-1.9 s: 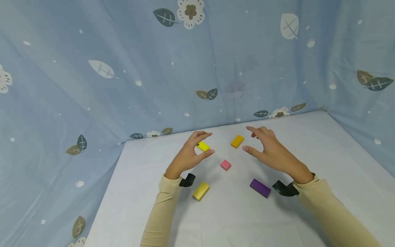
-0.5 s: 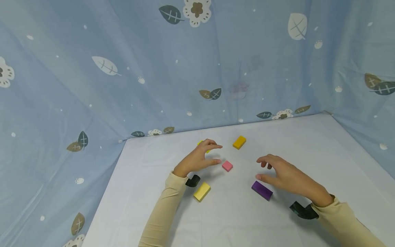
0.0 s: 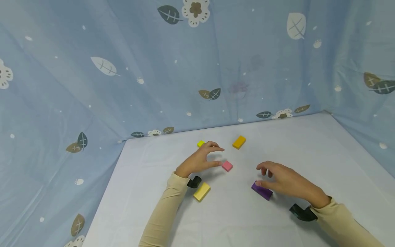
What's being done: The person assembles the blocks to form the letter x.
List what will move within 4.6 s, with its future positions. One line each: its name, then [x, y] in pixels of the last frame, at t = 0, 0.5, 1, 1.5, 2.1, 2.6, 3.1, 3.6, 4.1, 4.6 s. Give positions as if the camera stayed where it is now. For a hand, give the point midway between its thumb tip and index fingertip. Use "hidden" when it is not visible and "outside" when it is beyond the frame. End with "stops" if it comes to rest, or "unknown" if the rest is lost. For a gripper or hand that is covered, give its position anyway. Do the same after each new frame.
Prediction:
left hand: [222, 159] [224, 162] [226, 164] [227, 165] [228, 167] stops
right hand: [256, 180] [256, 187] [258, 192] stops

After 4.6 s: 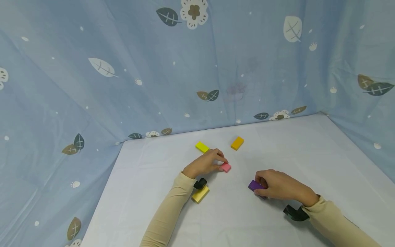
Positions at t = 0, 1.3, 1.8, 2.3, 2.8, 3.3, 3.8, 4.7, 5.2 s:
purple rectangular block: [258, 189] [254, 184] [252, 182] [250, 181] [248, 180] [246, 179] [245, 178] [242, 178] [241, 177]
right hand: [256, 193] [252, 188] [250, 186] [248, 184] [246, 183] [244, 183] [243, 182] [240, 181] [238, 180]

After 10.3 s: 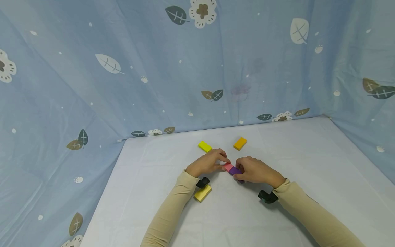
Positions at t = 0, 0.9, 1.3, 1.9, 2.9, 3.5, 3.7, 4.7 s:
right hand: [235, 177] [235, 176] [235, 177] [236, 168] [236, 169] [233, 170] stops

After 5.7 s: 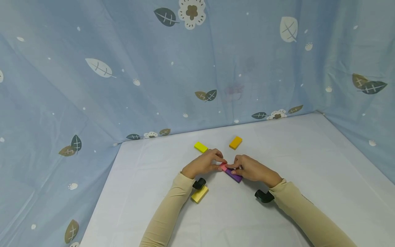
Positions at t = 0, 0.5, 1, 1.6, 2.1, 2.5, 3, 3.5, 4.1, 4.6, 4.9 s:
left hand: [224, 168] [223, 168] [219, 157] [207, 154] [198, 162] [196, 174] [199, 185] [201, 193] [201, 197] stops

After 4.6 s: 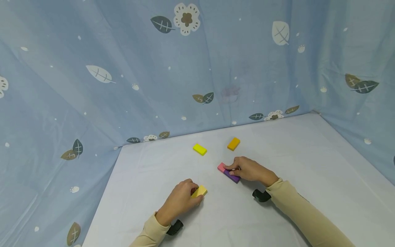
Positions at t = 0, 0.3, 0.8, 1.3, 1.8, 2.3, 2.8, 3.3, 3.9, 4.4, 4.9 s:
pale yellow rectangular block: [199, 193] [198, 193] [198, 191] [199, 189] [201, 187] [201, 185] [204, 183] [205, 181] [207, 178] [210, 178] [211, 177]
left hand: [198, 198] [197, 198] [198, 195] [199, 192] [200, 190] [202, 188] [203, 186] [205, 185] [207, 182] [210, 180] [211, 179]

